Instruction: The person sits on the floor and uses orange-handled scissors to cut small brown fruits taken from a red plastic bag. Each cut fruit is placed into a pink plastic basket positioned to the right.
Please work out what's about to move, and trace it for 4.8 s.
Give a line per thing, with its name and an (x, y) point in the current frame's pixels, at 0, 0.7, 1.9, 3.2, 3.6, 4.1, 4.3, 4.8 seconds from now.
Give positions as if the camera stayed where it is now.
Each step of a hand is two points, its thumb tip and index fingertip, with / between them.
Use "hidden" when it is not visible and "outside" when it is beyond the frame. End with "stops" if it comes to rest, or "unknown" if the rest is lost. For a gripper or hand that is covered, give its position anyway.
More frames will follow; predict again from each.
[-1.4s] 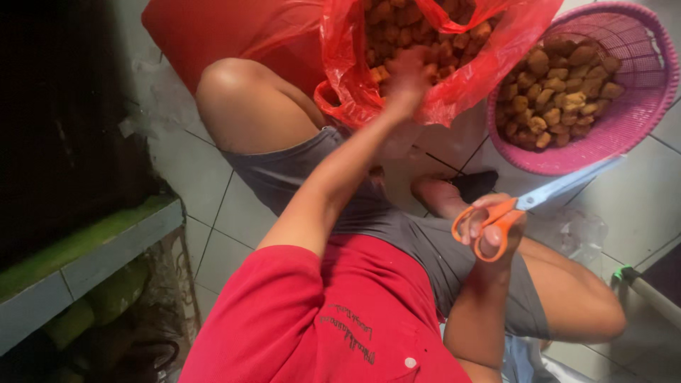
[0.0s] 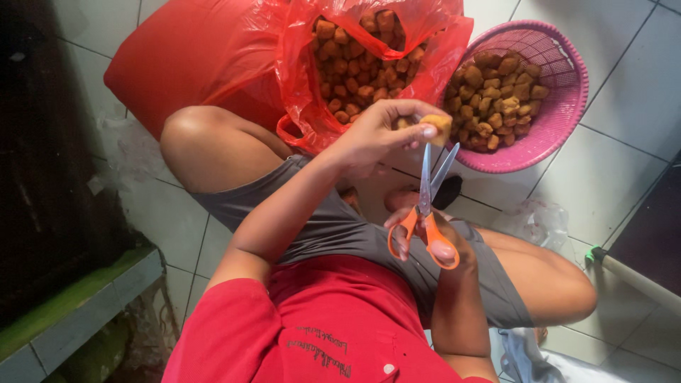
orange-handled scissors: (425, 205) (449, 202) (503, 201) (454, 191) (440, 223) (447, 209) (463, 207) (479, 201)
small golden-brown fruit: (435, 128) (456, 138) (462, 108) hidden hidden hidden hidden hidden
small golden-brown fruit: hidden hidden hidden hidden (454, 110) (452, 163) (457, 136) (478, 106)
left hand: (434, 131)/(446, 122) (466, 112)/(487, 112) (510, 131)/(512, 91) (398, 96)/(391, 87) (448, 112)/(456, 117) (454, 171)/(452, 170) (451, 146)/(455, 138) (471, 104)/(480, 100)
right hand: (441, 246)/(388, 223) (436, 241)/(415, 213) (489, 241)/(466, 211) (441, 230)/(419, 202) (456, 278)/(397, 230) (438, 248)/(418, 224) (436, 234)/(430, 219) (484, 244)/(439, 216)

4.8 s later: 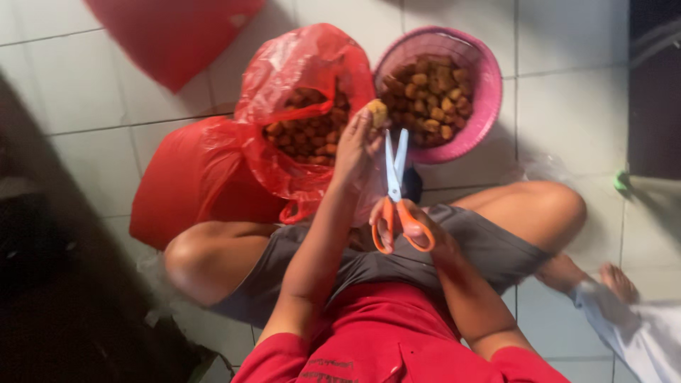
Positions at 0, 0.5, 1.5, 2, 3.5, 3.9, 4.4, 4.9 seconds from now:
orange-handled scissors: (395, 196) (410, 196) (437, 178) (403, 178) (399, 209) (420, 179) (447, 164) (420, 162)
small golden-brown fruit: (376, 113) (409, 145) hidden hidden hidden hidden hidden hidden
small golden-brown fruit: hidden hidden hidden hidden (390, 186) (403, 143) hidden hidden
left hand: (367, 115)/(377, 106) (404, 143)/(410, 141) (347, 142)/(340, 125) (346, 157)/(336, 143) (388, 193)/(393, 184) (396, 150)/(405, 140) (348, 126)/(346, 117) (346, 156)/(340, 149)
right hand: (410, 231)/(375, 222) (427, 237)/(390, 219) (401, 203)/(407, 189) (374, 215)/(380, 188) (395, 225)/(386, 228) (410, 200)/(401, 195) (429, 183)/(427, 168) (407, 182)/(402, 172)

